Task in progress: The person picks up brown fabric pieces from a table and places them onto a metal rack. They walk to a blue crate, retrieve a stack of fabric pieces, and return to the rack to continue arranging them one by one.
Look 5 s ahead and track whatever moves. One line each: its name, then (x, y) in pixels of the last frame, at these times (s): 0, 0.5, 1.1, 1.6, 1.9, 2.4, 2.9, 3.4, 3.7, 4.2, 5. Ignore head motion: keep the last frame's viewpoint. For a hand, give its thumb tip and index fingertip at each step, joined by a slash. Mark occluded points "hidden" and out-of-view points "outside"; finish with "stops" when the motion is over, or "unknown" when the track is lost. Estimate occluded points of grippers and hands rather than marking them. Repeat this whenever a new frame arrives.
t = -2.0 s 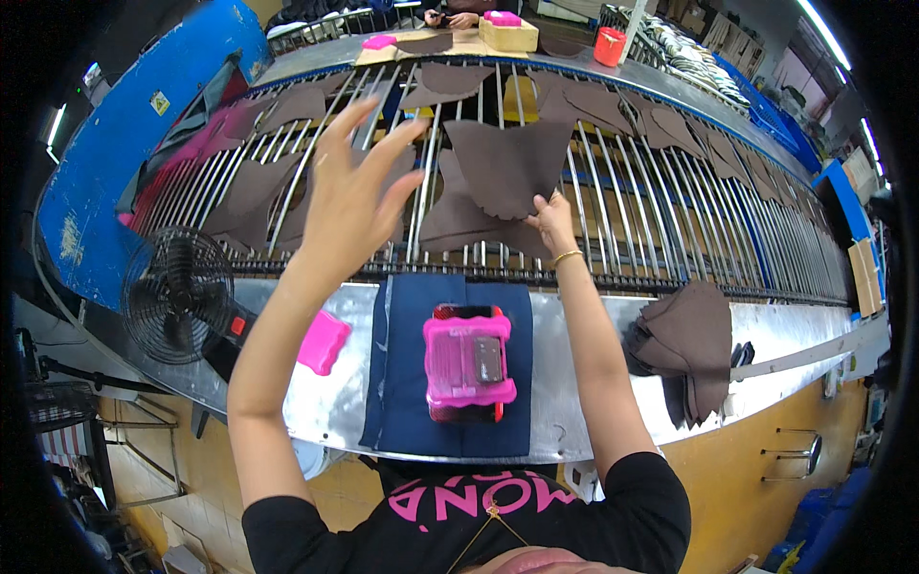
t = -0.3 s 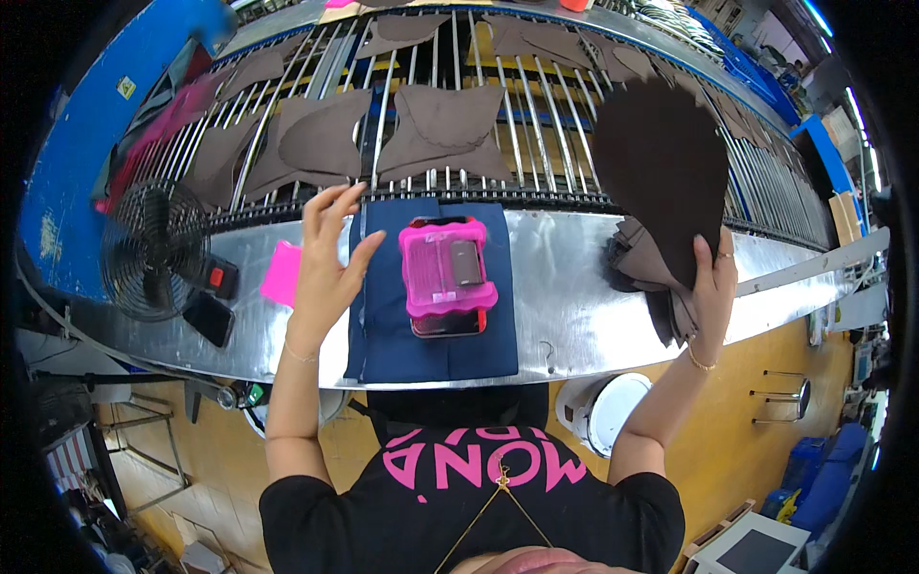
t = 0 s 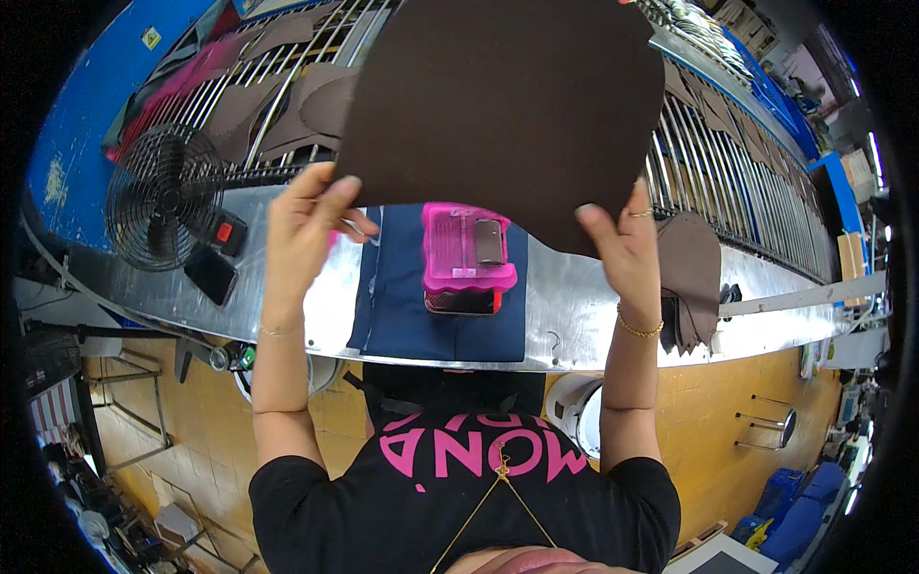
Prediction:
brown fabric piece: (505, 112) (426, 133) (639, 242) (658, 186) (541, 81) (469, 106) (447, 100) stops
brown fabric piece: (689, 265) (689, 265) (689, 265) (689, 265) (689, 265) (689, 265) (689, 264) (594, 109) (444, 107) (535, 186) (633, 173)
left hand: (351, 190)/(349, 163) (286, 217)/(282, 209) (505, 246)/(502, 230) (629, 131)/(623, 119) (484, 70)/(473, 59) (427, 105)/(404, 103) (394, 122)/(380, 110) (448, 156)/(446, 131) (292, 165)/(291, 161) (398, 213)/(396, 208) (581, 147)/(581, 132)
right hand: (577, 207)/(589, 167) (497, 228)/(496, 206) (646, 306)/(651, 300) (726, 266)/(732, 258) (712, 288)/(721, 282) (692, 301)/(714, 310) (709, 307)/(719, 294) (639, 220)/(657, 201) (493, 218)/(508, 192) (567, 257)/(568, 252) (736, 223)/(737, 204)

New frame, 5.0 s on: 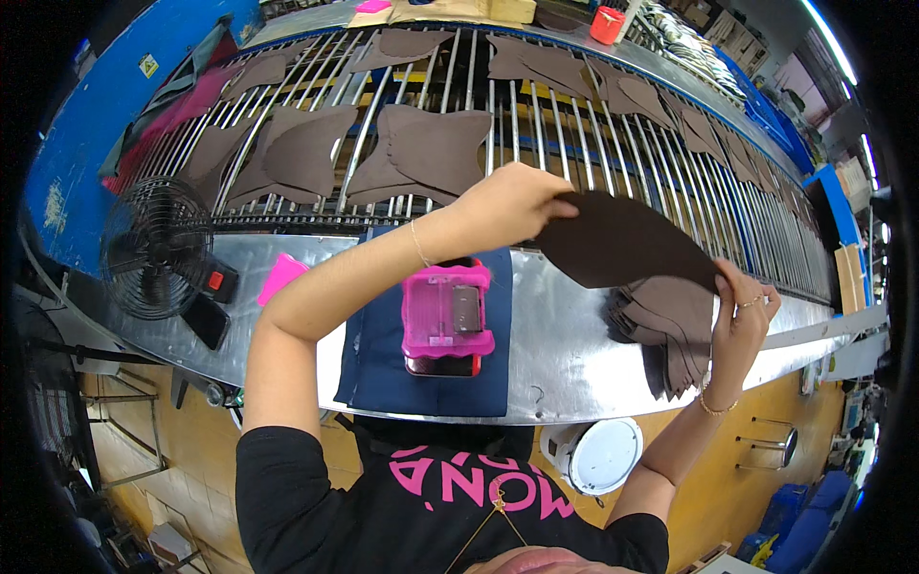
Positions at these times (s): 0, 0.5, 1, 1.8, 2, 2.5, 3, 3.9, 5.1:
brown fabric piece: (620, 240) (380, 78) (368, 104) (337, 104) stops
brown fabric piece: (678, 307) (678, 307) (678, 307) (682, 304) (698, 280) (522, 159) (436, 204) (589, 167) (554, 196)
left hand: (568, 208)/(570, 191) (371, 118)/(359, 107) (360, 117)/(366, 125) (352, 194)/(359, 204) (393, 210)/(397, 211) (369, 231)/(378, 222) (293, 278)/(293, 276) (435, 211)/(429, 186) (343, 246)/(335, 212)
right hand: (730, 282)/(731, 262) (708, 288)/(722, 270) (710, 321)/(717, 307) (704, 347)/(715, 343) (731, 336)/(734, 316) (574, 292)/(580, 272) (493, 299)/(504, 291) (640, 224)/(643, 212) (719, 357)/(725, 334)

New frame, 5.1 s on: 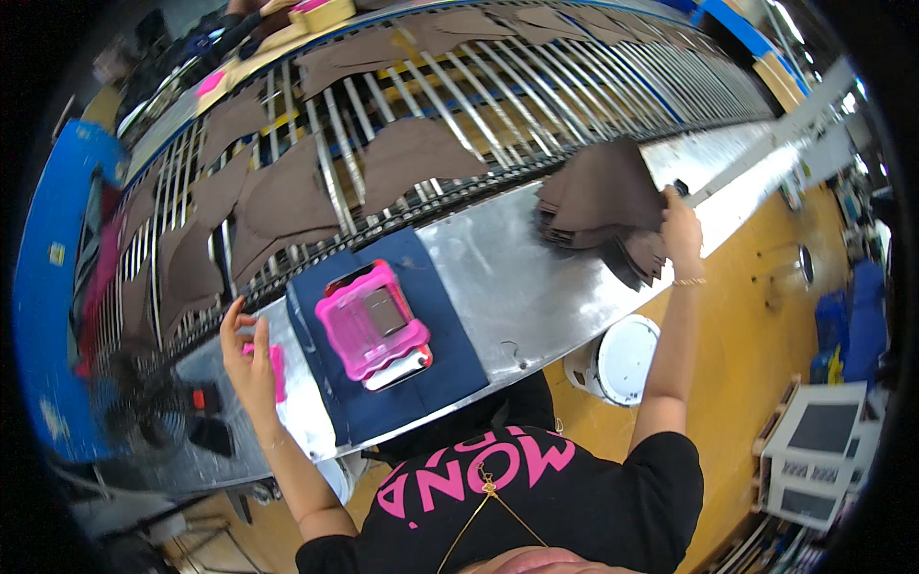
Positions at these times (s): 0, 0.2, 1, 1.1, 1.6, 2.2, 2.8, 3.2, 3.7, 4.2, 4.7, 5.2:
brown fabric piece: (615, 187) (558, 121) (264, 264) (294, 259) (511, 234) (417, 102) (364, 156) (354, 161) stops
brown fabric piece: hidden (600, 200) (600, 200) (600, 200) (600, 200) (600, 200) (600, 200) (600, 200) (610, 191) (513, 137) (280, 220) (362, 250)
left hand: (264, 321)/(242, 298) (277, 305)/(251, 280) (225, 379)/(223, 378) (249, 369)/(247, 368) (397, 303)/(386, 297) (235, 258)/(212, 237) (216, 350)/(197, 339) (237, 324)/(215, 295) (254, 318)/(232, 291) (277, 307)/(252, 275) (201, 361)/(205, 355) (282, 354)/(280, 349)
right hand: (673, 217)/(667, 192) (658, 172)/(652, 147) (390, 298)/(393, 280) (415, 289)/(422, 275) (572, 282)/(582, 272) (481, 138)/(489, 118) (403, 156)/(418, 152) (639, 209)/(652, 208) (636, 222)/(661, 220) (605, 190)/(607, 149) (390, 287)/(383, 245) (456, 276)/(454, 268)

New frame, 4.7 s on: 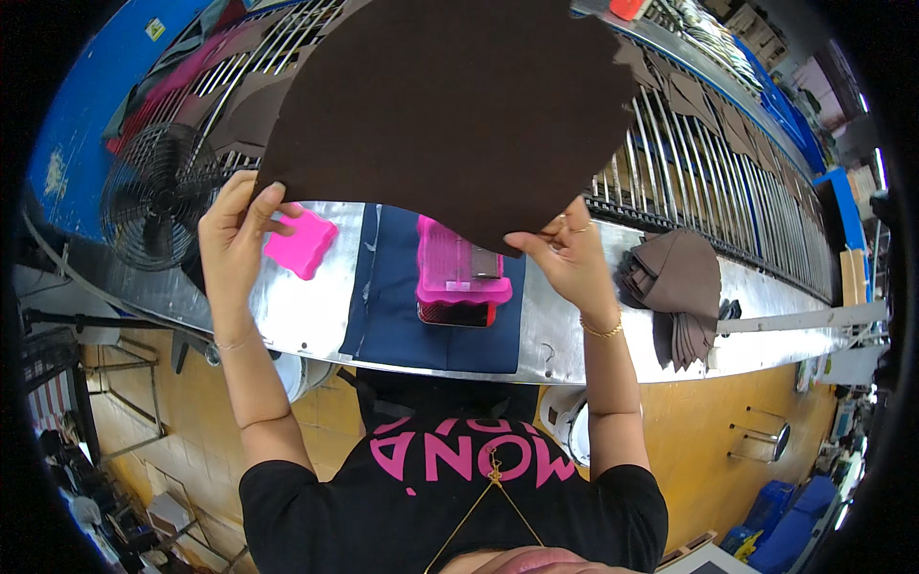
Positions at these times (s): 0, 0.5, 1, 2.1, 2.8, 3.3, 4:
brown fabric piece: (457, 115) (508, 190) (677, 265) (503, 97) (495, 99) stops
brown fabric piece: (679, 273) (679, 273) (679, 273) (679, 273) (681, 274) (699, 263) (430, 118)
left hand: (278, 189)/(283, 186) (360, 233)/(360, 228) (560, 226)/(559, 220) (328, 166)/(312, 121) (348, 185)/(331, 138) (360, 195)/(343, 144) (278, 173)/(276, 163)
right hand: (512, 237)/(528, 198) (549, 264)/(551, 256) (661, 321)/(669, 319) (532, 111)/(541, 117) (699, 307)/(721, 311) (742, 302)/(742, 284) (491, 228)/(504, 207)

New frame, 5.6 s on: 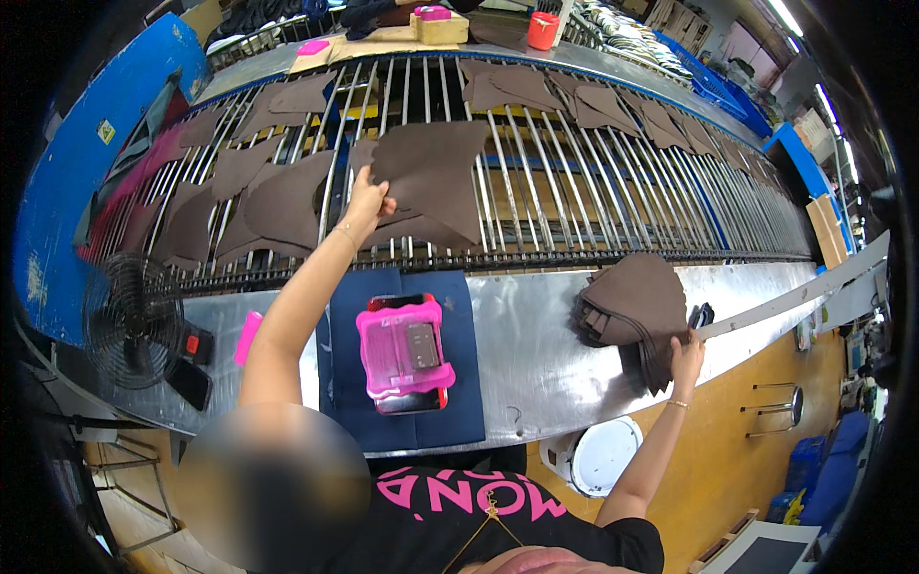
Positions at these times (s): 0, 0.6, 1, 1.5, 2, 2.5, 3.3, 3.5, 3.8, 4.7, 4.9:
brown fabric piece: (431, 172) (376, 195) stops
brown fabric piece: (642, 298) (642, 301) (600, 199) (335, 247) (439, 310) (622, 299) (315, 123) (309, 145) (297, 157) stops
left hand: (385, 183)/(377, 166) (359, 203)/(337, 191) (412, 263)/(389, 196) (221, 326)/(220, 324) (333, 345)/(328, 338) (506, 319)/(507, 268) (307, 162)/(293, 162) (303, 171)/(296, 174) (295, 174)/(302, 184) (269, 255)/(275, 248) (280, 257)/(288, 250)
right hand: (674, 336)/(688, 327) (675, 335)/(687, 336) (670, 287)/(681, 274) (426, 318)/(425, 289) (516, 333)/(515, 325) (704, 338)/(707, 324) (658, 281)/(670, 262) (663, 290)/(670, 275) (679, 317)/(688, 309) (647, 317)/(671, 323) (653, 320)/(681, 323)

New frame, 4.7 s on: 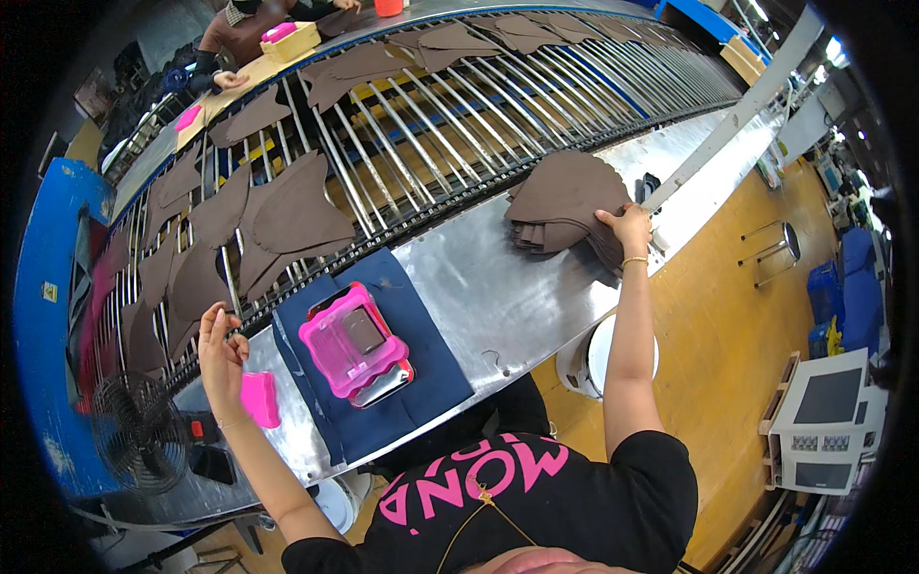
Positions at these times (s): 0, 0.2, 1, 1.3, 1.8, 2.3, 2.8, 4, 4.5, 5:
brown fabric piece: (574, 191) (571, 191) (403, 128) (290, 215) (337, 270) (509, 201) (392, 152) (397, 176) stops
brown fabric piece: hidden hidden hidden (552, 207) (552, 207) (552, 207) (552, 207) (571, 196) (287, 226) (256, 292)
left hand: (218, 312)/(222, 303) (226, 309)/(231, 300) (312, 260)/(290, 221) (201, 345)/(198, 338) (260, 374)/(259, 374) (380, 282)/(376, 264) (244, 339)/(224, 305) (256, 371)/(233, 343) (237, 355)/(220, 336) (219, 409)/(219, 414)
right hand: (596, 214)/(624, 210) (603, 214)/(634, 207) (536, 193)/(536, 169) (383, 298)/(382, 273) (423, 292)/(418, 288) (582, 231)/(580, 227) (455, 150)/(455, 139) (611, 226)/(624, 208) (393, 251)/(387, 206) (359, 315)/(352, 293)

